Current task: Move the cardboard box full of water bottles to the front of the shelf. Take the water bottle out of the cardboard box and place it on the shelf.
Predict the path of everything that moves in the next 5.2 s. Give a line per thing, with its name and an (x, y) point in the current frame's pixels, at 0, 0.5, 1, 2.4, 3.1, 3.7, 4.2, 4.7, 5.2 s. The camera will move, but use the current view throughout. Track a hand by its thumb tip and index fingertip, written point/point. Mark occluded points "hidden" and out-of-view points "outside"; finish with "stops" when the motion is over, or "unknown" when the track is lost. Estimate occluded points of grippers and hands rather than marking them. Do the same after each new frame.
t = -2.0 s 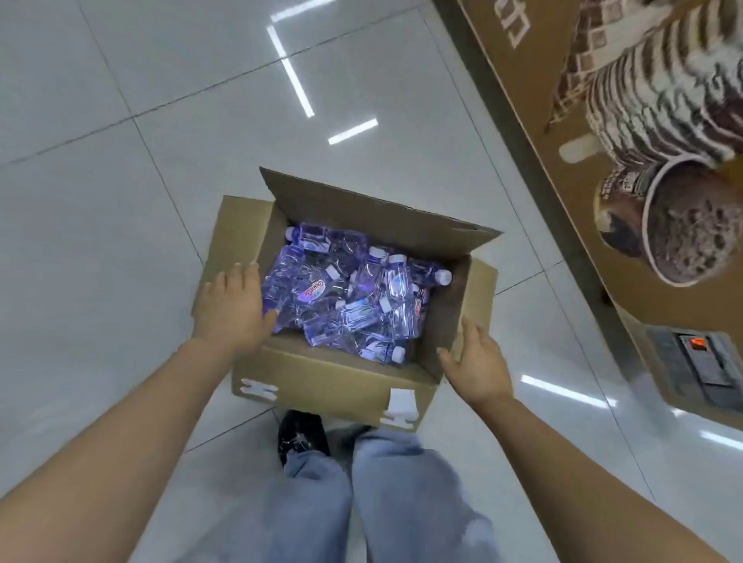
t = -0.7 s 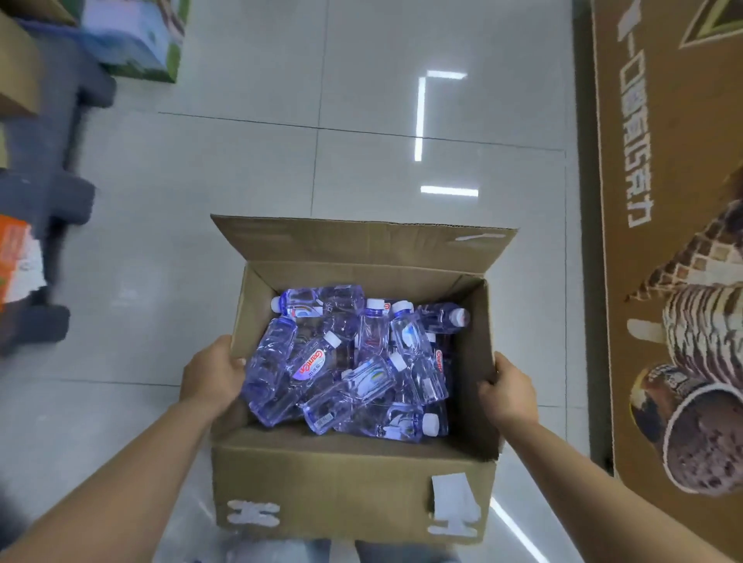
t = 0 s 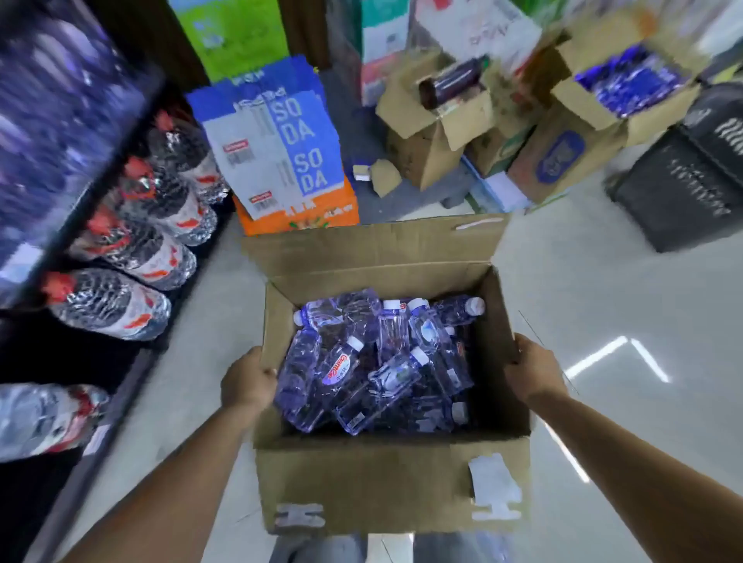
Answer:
open cardboard box of water bottles: (389, 371) (272, 379) (161, 411) (190, 395) (188, 392) (188, 392) (188, 392) hidden hidden
small purple water bottle with white cap: (381, 390) (293, 390) (205, 418) (215, 397) (230, 378) (135, 402) hidden hidden hidden
small purple water bottle with white cap: (439, 346) (307, 324) (196, 356) (207, 359) (218, 353) (141, 337) hidden hidden hidden
small purple water bottle with white cap: (420, 414) (333, 383) (230, 393) (225, 383) (241, 377) (241, 377) hidden hidden hidden
small purple water bottle with white cap: (392, 332) (264, 344) (166, 391) (188, 381) (196, 377) (196, 377) hidden hidden hidden
small purple water bottle with white cap: (329, 381) (245, 428) (180, 468) (199, 427) (206, 420) hidden hidden hidden hidden
small purple water bottle with white cap: (338, 310) (207, 364) (126, 432) (164, 407) (172, 405) hidden hidden hidden hidden
left hand: (270, 368)/(265, 361) (176, 467)/(177, 459) (127, 529)/(127, 522) (175, 439)/(161, 445) (240, 383)/(226, 388) (147, 394)/(131, 401) unknown
right hand: (513, 364)/(500, 349) (364, 286)/(359, 280) (243, 305)/(234, 304) (216, 340)/(206, 327) (223, 359)/(222, 354) (143, 355)/(143, 333) unknown

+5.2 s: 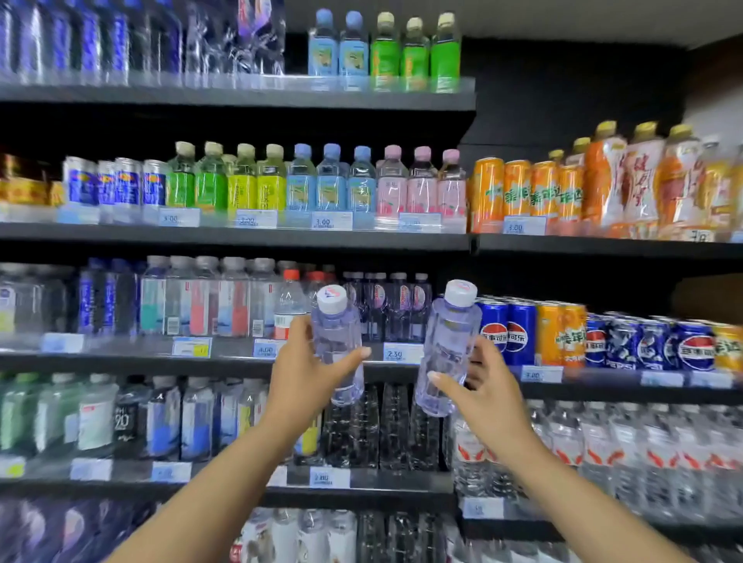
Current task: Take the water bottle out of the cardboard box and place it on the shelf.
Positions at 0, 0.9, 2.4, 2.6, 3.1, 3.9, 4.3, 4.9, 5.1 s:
small purple water bottle with white cap: (338, 346) (348, 302) (380, 317) (381, 314) (386, 313) (389, 311) (389, 308) (389, 308) hidden
small purple water bottle with white cap: (447, 348) (430, 311) (427, 316) (425, 315) (421, 315) (413, 311) (415, 310) (415, 310) hidden
left hand: (368, 350)/(334, 328) (357, 303)/(335, 290) (386, 329)/(370, 312) (394, 330)/(365, 316) (394, 328)/(374, 312) (398, 308)/(378, 302) (392, 346)/(392, 329) outside outside
right hand: (427, 373)/(455, 332) (405, 322)/(427, 297) (406, 325)/(436, 291) (412, 326)/(436, 290) (406, 327)/(427, 300) (407, 311)/(421, 291) (422, 355)/(429, 323) outside/(445, 555) outside

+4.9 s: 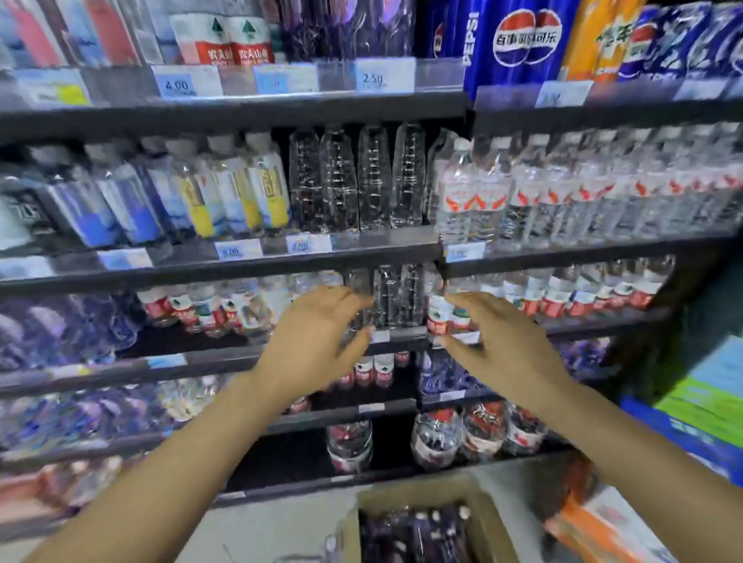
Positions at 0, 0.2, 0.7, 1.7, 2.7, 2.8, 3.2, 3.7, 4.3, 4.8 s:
small purple water bottle with white cap: hidden hidden hidden outside (425, 551) (413, 534) (396, 523) (391, 525) (410, 472) (398, 339)
small purple water bottle with white cap: hidden hidden hidden (423, 546) (423, 546) (423, 546) (421, 555) (424, 552) (457, 493) (485, 371)
left hand: (369, 329)/(364, 310) (360, 419)/(361, 387) (408, 505)/(404, 463) outside/(411, 557) outside/(415, 539) (414, 560)/(405, 533) (396, 546)/(381, 531) (402, 550)/(386, 536) (432, 504)/(406, 478) (413, 356)/(400, 316)
right hand: (441, 334)/(444, 289) (446, 424)/(453, 379) (484, 533)/(484, 504) outside (424, 558)/(428, 526) (426, 542)/(436, 512) (423, 551)/(438, 536) (422, 555)/(433, 546) (452, 500)/(463, 480) (463, 342)/(490, 308)

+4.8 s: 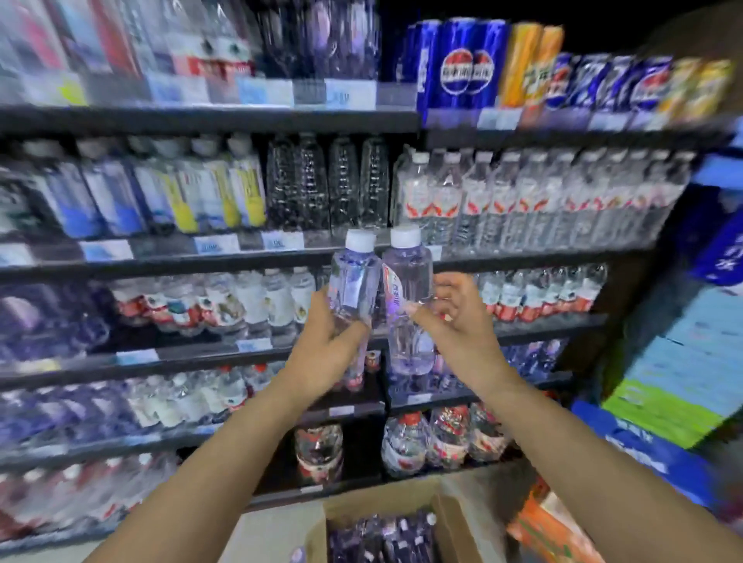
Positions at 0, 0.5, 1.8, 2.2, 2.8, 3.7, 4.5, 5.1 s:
small purple water bottle with white cap: (353, 304) (325, 157) outside (297, 28) (292, 33) (294, 35) (289, 37) (288, 24)
small purple water bottle with white cap: (409, 304) (392, 142) outside (370, 27) (364, 29) (362, 34) (353, 27) (358, 19)
left hand: (366, 320)/(356, 287) (380, 185)/(328, 149) (328, 12)/outside (325, 48)/(284, 38) (312, 61)/(281, 42) (306, 61)/(291, 64) (300, 68)/(274, 30) (304, 44)/(279, 13)
right hand: (406, 305)/(429, 279) (380, 154)/(409, 113) (375, 27)/outside (364, 48)/(378, 24) (354, 53)/(379, 3) (356, 53)/(378, 7) (345, 45)/(343, 25) (350, 43)/(349, 21)

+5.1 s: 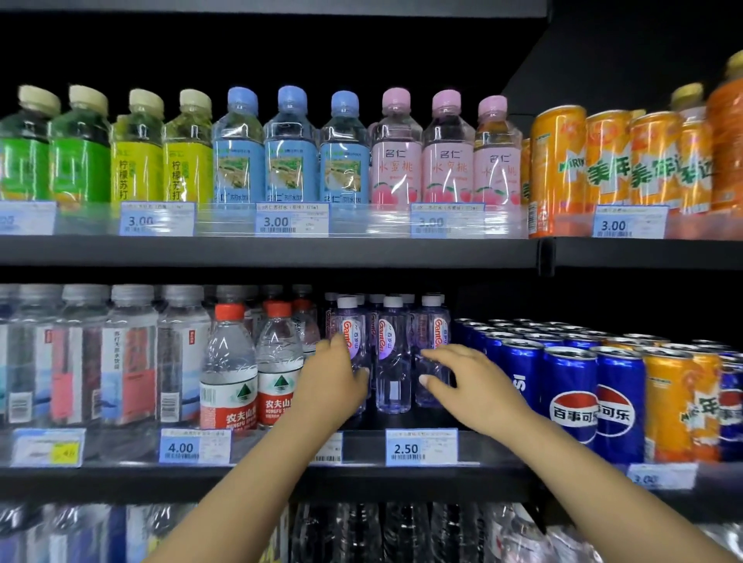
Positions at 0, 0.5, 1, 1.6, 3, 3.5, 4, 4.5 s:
left hand: (364, 366)/(340, 332) (410, 516)/(385, 445) outside unknown
right hand: (421, 371)/(419, 341) (499, 527)/(476, 452) outside unknown

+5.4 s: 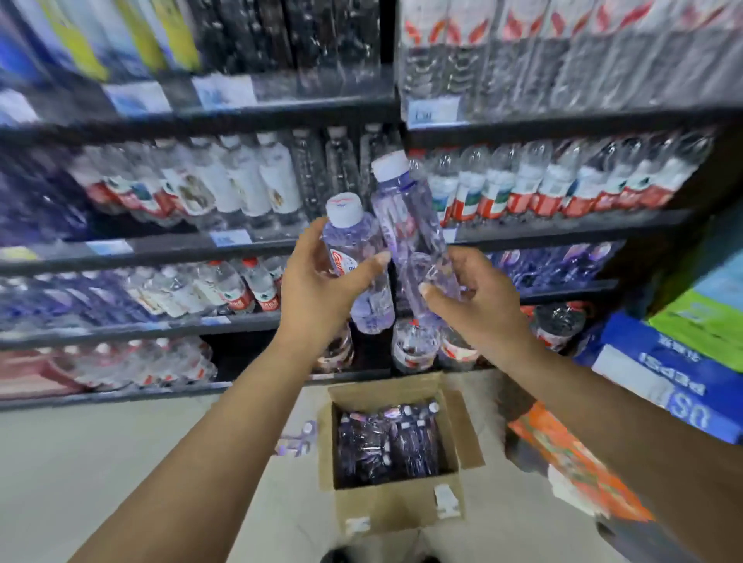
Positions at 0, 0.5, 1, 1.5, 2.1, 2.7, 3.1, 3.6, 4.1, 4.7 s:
small purple water bottle with white cap: (359, 265) outside outside outside outside outside outside outside outside outside
small purple water bottle with white cap: (416, 238) hidden hidden outside outside outside outside outside outside outside
left hand: (384, 259)/(358, 226) outside unknown
right hand: (422, 285)/(434, 259) outside outside outside outside outside outside outside outside outside

